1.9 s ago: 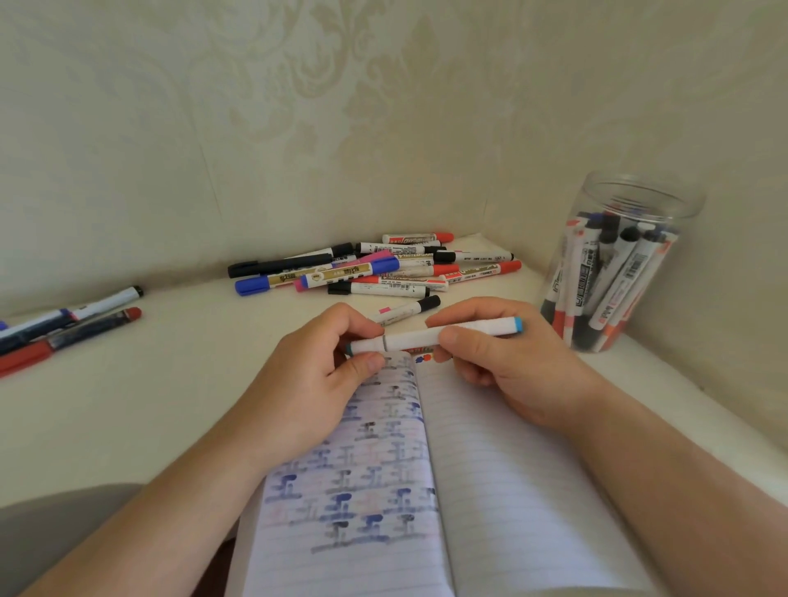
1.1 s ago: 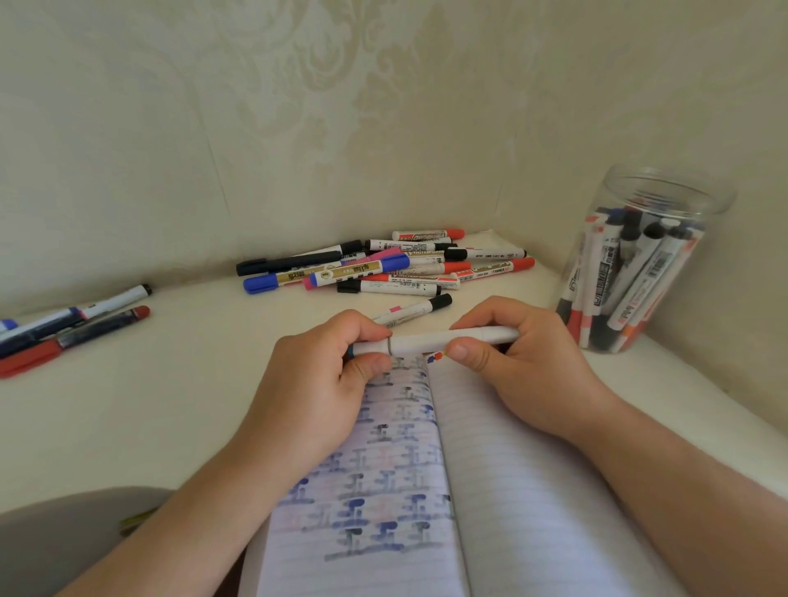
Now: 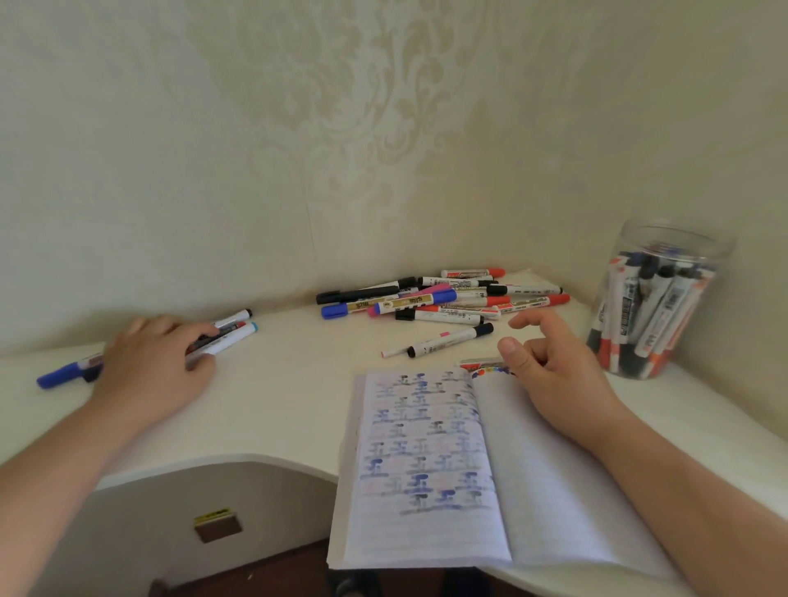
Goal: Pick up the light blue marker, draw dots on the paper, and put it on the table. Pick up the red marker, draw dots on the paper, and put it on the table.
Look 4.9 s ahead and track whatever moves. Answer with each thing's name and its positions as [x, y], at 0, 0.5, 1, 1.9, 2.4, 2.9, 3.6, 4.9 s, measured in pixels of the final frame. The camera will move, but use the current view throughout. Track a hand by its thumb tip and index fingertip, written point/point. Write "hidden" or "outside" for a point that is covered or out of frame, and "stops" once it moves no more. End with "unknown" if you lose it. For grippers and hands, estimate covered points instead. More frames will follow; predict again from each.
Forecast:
white marker with red cap: [485, 364] [485, 364] [518, 330] [547, 355] [588, 323] [538, 348] [530, 350] [541, 340]
left hand: [198, 363]/[207, 338] [411, 317]/[413, 318] [506, 324]/[494, 328] [532, 369]/[522, 367] [489, 407]/[491, 390] [484, 400]/[504, 384] [485, 400]/[502, 386] [472, 389]/[473, 373]
right hand: [502, 340]/[509, 331] [549, 310]/[540, 315] [551, 326]/[543, 302] [523, 340]/[513, 321] [564, 299]/[553, 309] [498, 356]/[519, 366] [491, 362]/[515, 371] [491, 347]/[516, 350]

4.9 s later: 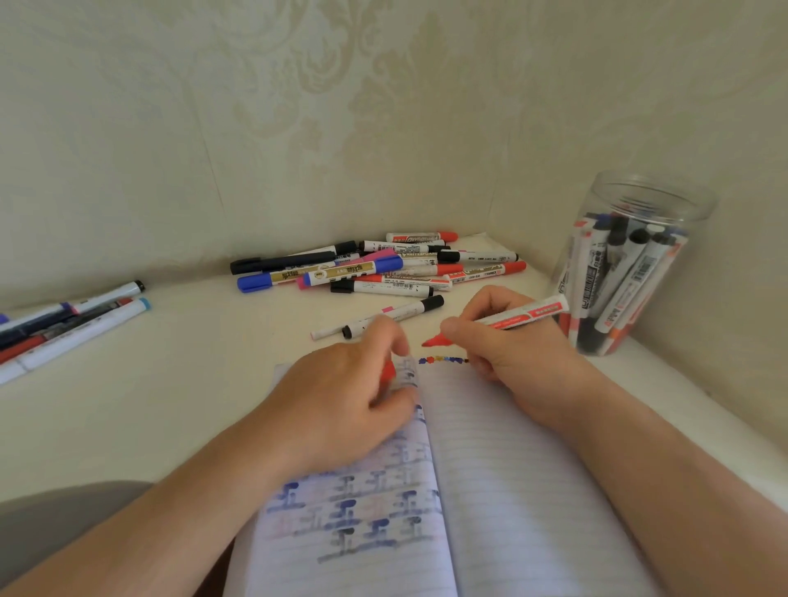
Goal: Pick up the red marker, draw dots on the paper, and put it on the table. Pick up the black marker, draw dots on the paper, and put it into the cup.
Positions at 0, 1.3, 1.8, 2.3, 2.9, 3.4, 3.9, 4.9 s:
white marker with red cap: [499, 322] [422, 339] [425, 347] [95, 334] [89, 340] stops
white marker with black cap: [395, 315] [395, 315] [395, 315] [395, 315] [397, 317] [478, 313] [515, 319] [539, 306]
left hand: [415, 380]/[417, 360] [374, 337]/[387, 335] [400, 346]/[416, 337] [66, 355]/[81, 338] [385, 317]/[373, 302] [467, 316]/[451, 326] [487, 347]/[478, 324] [443, 403]/[447, 379]
right hand: [439, 328]/[468, 331] [443, 328]/[442, 341] [441, 330]/[445, 336] [433, 340]/[436, 326] [440, 345]/[444, 349] [442, 348]/[446, 270] [488, 296]/[495, 311] [494, 290]/[498, 306]

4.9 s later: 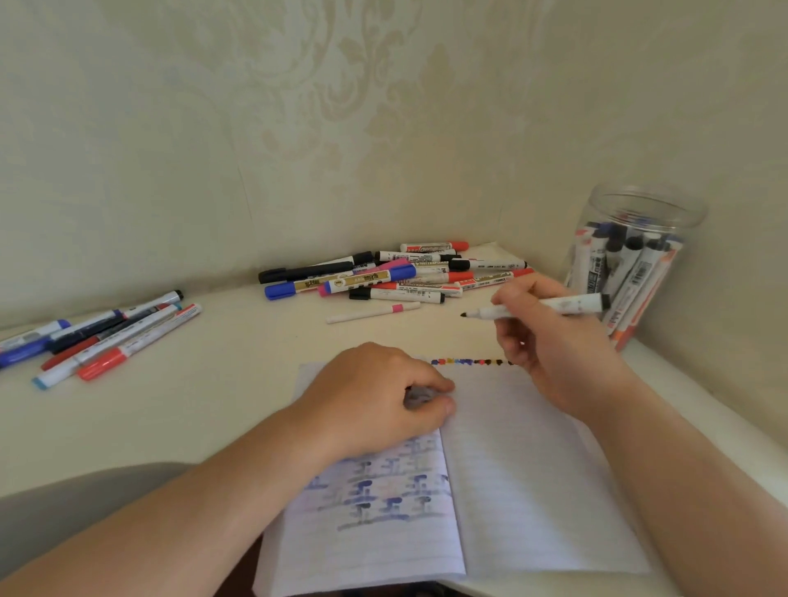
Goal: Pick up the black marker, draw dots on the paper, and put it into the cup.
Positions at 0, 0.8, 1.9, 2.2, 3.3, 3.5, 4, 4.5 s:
white marker with black cap: [537, 308] [493, 337] [497, 335] [498, 334] [443, 334] [437, 338] [438, 340] [732, 116]
left hand: [452, 398]/[457, 377] [451, 391]/[460, 372] [451, 394]/[462, 376] [450, 393]/[460, 376] [398, 336]/[399, 333] [396, 337]/[398, 338] [405, 346]/[404, 344] [456, 409]/[434, 358]
right hand: [499, 294]/[502, 309] [455, 344]/[474, 354] [461, 343]/[479, 353] [461, 341]/[479, 349] [456, 330]/[448, 325] [455, 336]/[446, 334] [456, 325]/[461, 345] [786, 61]/outside

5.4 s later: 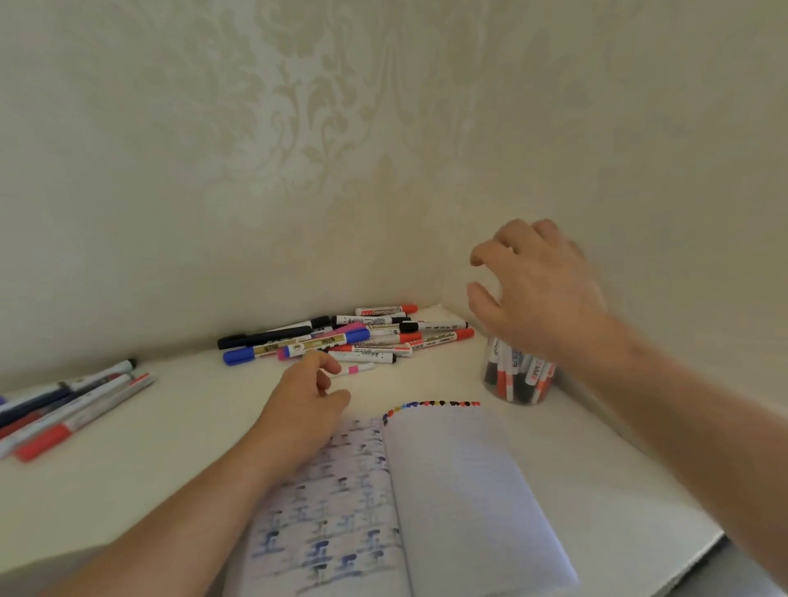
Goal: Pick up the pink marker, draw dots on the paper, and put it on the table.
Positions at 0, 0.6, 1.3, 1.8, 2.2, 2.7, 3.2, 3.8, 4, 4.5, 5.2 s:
thin white marker with pink band: [345, 370] [392, 348] [435, 371] [447, 367] [432, 390] [434, 388] [426, 393] [430, 393] [427, 395] [433, 388] [428, 379]
left hand: [346, 387]/[344, 370] [387, 346]/[376, 349] [395, 386]/[392, 393] [402, 393]/[387, 381] [402, 455]/[414, 437] [403, 452]/[417, 434] [404, 454]/[416, 436] [404, 453]/[416, 435] [403, 454]/[416, 435] [404, 455]/[416, 435] [360, 399]/[359, 391]
right hand: [470, 284]/[476, 266] [394, 377]/[388, 343] [402, 368]/[417, 378] [425, 367]/[428, 360] [404, 404]/[417, 401] [407, 402]/[417, 399] [405, 407]/[420, 412] [409, 408]/[428, 410] [406, 408]/[423, 412] [409, 402]/[424, 403] [438, 374]/[436, 374]

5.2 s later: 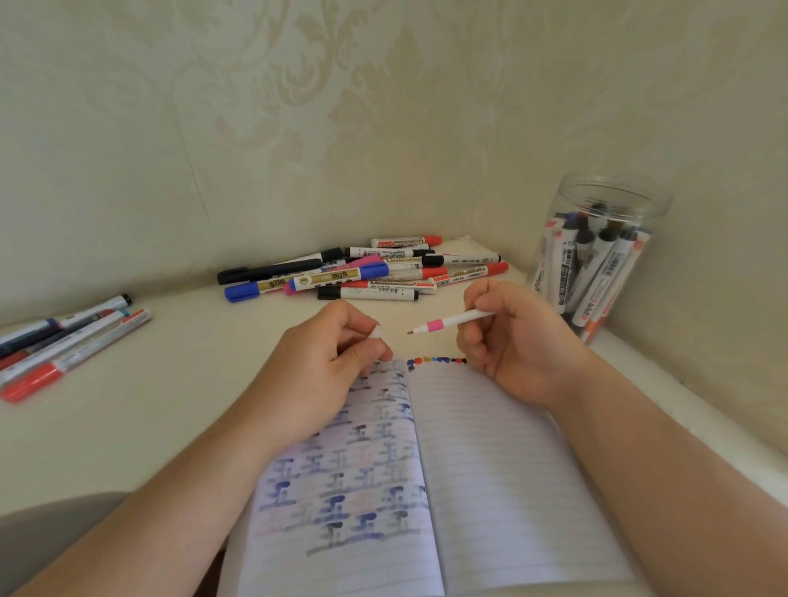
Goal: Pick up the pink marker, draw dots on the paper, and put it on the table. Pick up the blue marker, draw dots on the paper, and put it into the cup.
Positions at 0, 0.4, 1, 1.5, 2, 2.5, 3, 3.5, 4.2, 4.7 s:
thin white marker with pink band: [465, 318] [447, 323] [431, 334] [412, 346] [49, 369] [183, 387] stops
blue marker with gold label: [339, 277] [339, 277] [339, 277] [339, 277] [339, 277] [339, 277] [419, 270] [506, 291] [529, 294] [570, 277]
left hand: [379, 340]/[377, 331] [390, 351]/[388, 342] [389, 352]/[386, 346] [381, 346]/[397, 341] [91, 371]/[94, 365] [303, 301]/[303, 268] [409, 285]/[402, 269] [469, 312]/[460, 297] [502, 304]/[511, 314] [471, 356]/[439, 324]
right hand: [472, 312]/[471, 312] [461, 312]/[469, 321] [434, 321]/[444, 329] [420, 328]/[425, 336] [415, 317]/[421, 324] [422, 315]/[423, 321] [426, 337]/[435, 243] [505, 255]/[475, 252] [496, 281]/[475, 248] [538, 254]/[521, 245]

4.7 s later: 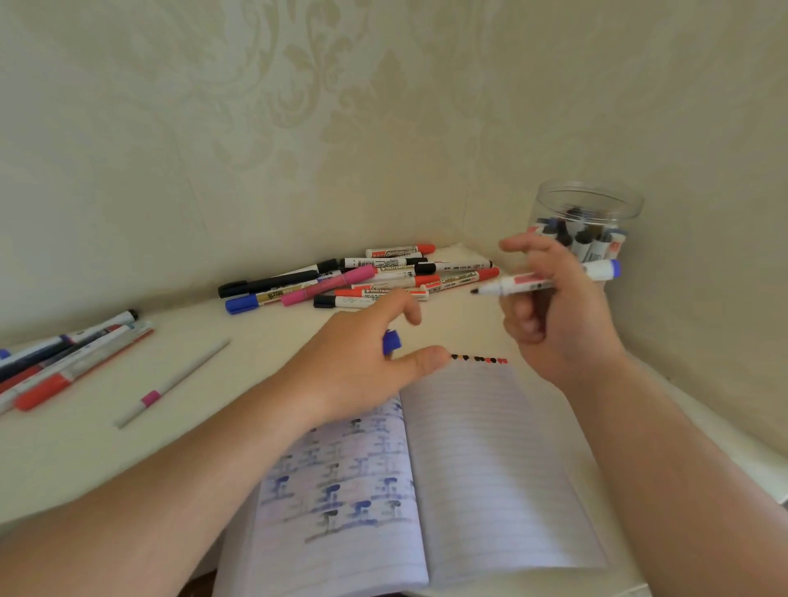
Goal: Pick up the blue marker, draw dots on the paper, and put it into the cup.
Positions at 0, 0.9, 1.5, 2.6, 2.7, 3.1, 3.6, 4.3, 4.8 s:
blue marker with gold label: [547, 279] [458, 332] [457, 336] [465, 317] [458, 318] [427, 331] [401, 340] [479, 243] [611, 177]
left hand: [454, 357]/[425, 327] [408, 399]/[429, 383] [407, 398]/[429, 382] [375, 376]/[366, 355] [356, 356]/[351, 343] [365, 362]/[367, 338] [359, 351]/[378, 339] [412, 398]/[368, 362] [426, 408]/[381, 370]
right hand: [518, 258]/[500, 250] [420, 344]/[444, 349] [419, 348]/[442, 352] [419, 322]/[445, 318] [416, 330]/[432, 317] [444, 319]/[410, 324] [417, 332]/[408, 329] [506, 229]/[519, 211] [596, 163]/[604, 134]

